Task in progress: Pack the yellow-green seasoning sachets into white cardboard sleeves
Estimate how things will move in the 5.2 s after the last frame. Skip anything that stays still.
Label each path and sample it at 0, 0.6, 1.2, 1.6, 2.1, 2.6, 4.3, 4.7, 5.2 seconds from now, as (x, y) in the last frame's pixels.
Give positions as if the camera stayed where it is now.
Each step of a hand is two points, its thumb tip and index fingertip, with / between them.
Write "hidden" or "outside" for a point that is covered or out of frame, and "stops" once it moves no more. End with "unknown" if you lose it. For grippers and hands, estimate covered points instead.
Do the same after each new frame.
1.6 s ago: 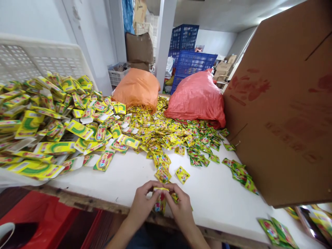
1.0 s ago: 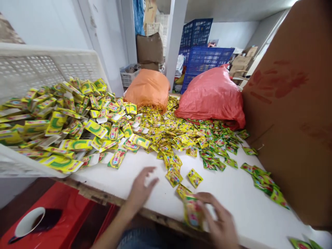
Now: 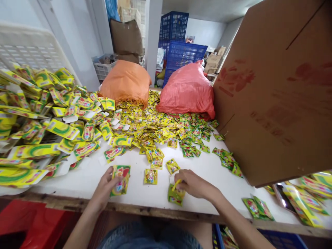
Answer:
yellow-green cardboard sleeve: (120, 180) (150, 189) (152, 193) (146, 195) (146, 194) (150, 195) hidden hidden hidden
yellow-green cardboard sleeve: (121, 141) (121, 141) (121, 141) (121, 141) (121, 141) (121, 141) (118, 141) (109, 164) (121, 177)
yellow-green cardboard sleeve: (114, 152) (114, 152) (114, 152) (114, 152) (114, 152) (114, 152) hidden (117, 152) (111, 159)
yellow seasoning sachet: (176, 188) (167, 201) (157, 176) (148, 180) hidden hidden hidden hidden hidden
green seasoning sachet: (175, 198) (164, 202) (159, 177) hidden hidden hidden hidden hidden hidden
left hand: (125, 175)/(122, 169) (156, 184)/(155, 183) (160, 192)/(160, 189) (156, 193)/(157, 188) (158, 188)/(159, 181) (152, 183)/(151, 182) (126, 147)/(127, 140) (115, 161)/(110, 165) (122, 172)/(117, 171)
right hand: (177, 185)/(176, 187) (176, 206)/(162, 198) (159, 175)/(156, 175) (152, 182)/(147, 172) (155, 185)/(152, 182) (159, 181)/(155, 181) (193, 202)/(191, 200) (188, 153)/(190, 157) (188, 158)/(189, 162)

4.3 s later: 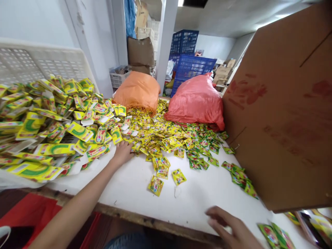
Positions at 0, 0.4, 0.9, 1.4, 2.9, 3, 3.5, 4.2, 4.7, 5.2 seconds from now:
yellow-green cardboard sleeve: (128, 145) (120, 168) (129, 182) (136, 185) (161, 196) (163, 195) (160, 199) (155, 203) (155, 202) (231, 241)
yellow-green cardboard sleeve: hidden (126, 157) (120, 162) stops
yellow seasoning sachet: (178, 177) (178, 177) (178, 177) (179, 179) (167, 182) (169, 183) hidden hidden hidden hidden
green seasoning sachet: (195, 164) (196, 163) (194, 169) (178, 174) (169, 181) (171, 181) hidden hidden hidden hidden
left hand: (135, 152)/(135, 145) (125, 165)/(119, 168) (130, 177)/(125, 175) (137, 186)/(138, 181) (168, 195)/(168, 197) (166, 194)/(168, 195) (162, 195)/(157, 181) (157, 192)/(159, 188) (157, 186)/(159, 186) (127, 170)/(122, 162)
right hand: (201, 217)/(199, 215) (196, 164)/(198, 168) (196, 169)/(197, 173) (180, 176)/(176, 169) (170, 184)/(168, 174) (171, 182)/(170, 176) (169, 193)/(169, 188) (163, 191)/(159, 188) (162, 187)/(160, 189) (220, 224)/(222, 228)

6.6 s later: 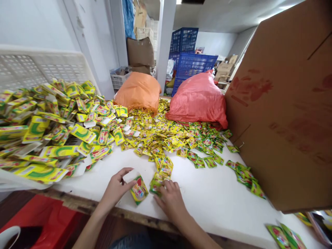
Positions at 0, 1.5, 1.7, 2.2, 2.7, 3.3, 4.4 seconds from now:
yellow-green cardboard sleeve: (138, 190) (154, 202) (153, 201) (153, 202) (153, 200) (151, 205) (150, 202)
left hand: (136, 181)/(134, 171) (166, 199)/(167, 192) (165, 199)/(166, 193) (165, 197)/(164, 190) (158, 193)/(150, 179) (154, 193)/(151, 192) (154, 185)/(155, 188)
right hand: (158, 192)/(158, 190) (162, 172)/(163, 178) (162, 175)/(164, 183) (161, 183)/(158, 181) (164, 192)/(164, 184) (161, 191)/(158, 189) (158, 186)/(157, 188)

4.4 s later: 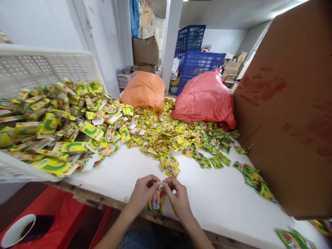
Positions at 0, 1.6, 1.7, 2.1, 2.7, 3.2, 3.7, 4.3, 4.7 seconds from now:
yellow-green cardboard sleeve: (124, 133) (129, 134) (134, 139) (131, 169) (151, 193) (159, 194) (166, 192) (165, 189) (164, 195)
yellow seasoning sachet: (172, 171) (172, 171) (173, 172) (203, 162) (198, 157) (187, 214) (176, 180) (170, 180) (171, 180)
left hand: (160, 183)/(161, 186) (135, 139)/(129, 131) (136, 144)/(130, 135) (137, 171)/(129, 164) (159, 187)/(158, 187) (165, 192)/(164, 185) (166, 194)/(163, 180) (165, 191)/(163, 178) (174, 197)/(172, 191)
right hand: (164, 184)/(163, 186) (187, 183)/(185, 183) (180, 175)/(179, 174) (200, 161)/(201, 164) (197, 152)/(197, 150) (190, 220)/(188, 219) (175, 176)/(176, 180) (169, 181)/(169, 178) (172, 180)/(172, 175)

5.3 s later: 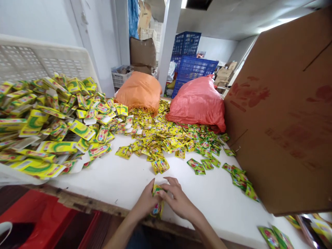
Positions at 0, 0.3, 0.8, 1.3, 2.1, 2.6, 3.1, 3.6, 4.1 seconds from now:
yellow-green cardboard sleeve: (99, 150) (99, 150) (99, 150) (99, 150) (99, 150) (106, 157) (133, 191) (139, 192) (146, 194)
yellow seasoning sachet: hidden hidden hidden hidden (162, 165) (162, 165) (167, 165) (197, 159) (188, 170)
left hand: (164, 194)/(163, 180) (159, 194)/(156, 182) (158, 193)/(158, 192) (156, 191)/(157, 191) (152, 191)/(155, 186) (111, 164)/(117, 157) (128, 177)/(122, 167) (142, 186)/(134, 175) (150, 194)/(147, 188)
right hand: (160, 191)/(157, 193) (154, 194)/(156, 198) (164, 189)/(161, 192) (161, 194)/(158, 191) (164, 194)/(160, 192) (201, 204)/(199, 205) (165, 171)/(163, 163) (196, 155)/(198, 159) (186, 168)/(188, 166)

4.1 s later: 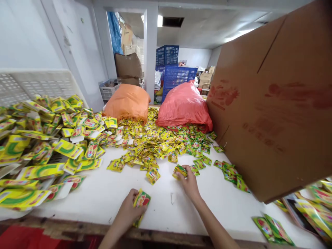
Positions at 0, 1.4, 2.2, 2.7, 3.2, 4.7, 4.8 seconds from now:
yellow-green cardboard sleeve: (140, 206) (141, 211) (139, 214) (138, 213) hidden hidden hidden
yellow-green cardboard sleeve: (89, 165) (89, 165) (89, 165) (89, 165) (91, 163) (155, 204) (156, 206)
yellow seasoning sachet: (153, 176) (153, 176) (153, 176) (153, 176) (153, 176) (197, 186) (196, 196)
green seasoning sachet: hidden (189, 171) (189, 171) (189, 171) (189, 171) (199, 182) (197, 193)
left hand: (145, 205)/(141, 199) (150, 206)/(148, 195) (143, 198)/(145, 197) (143, 198)/(146, 197) (88, 168)/(97, 157) (161, 197)/(160, 194) (164, 201)/(164, 199)
right hand: (178, 171)/(180, 169) (147, 198)/(145, 204) (148, 198)/(145, 198) (146, 199)/(144, 199) (221, 215)/(219, 215) (198, 186)/(195, 182) (198, 200)/(194, 195)

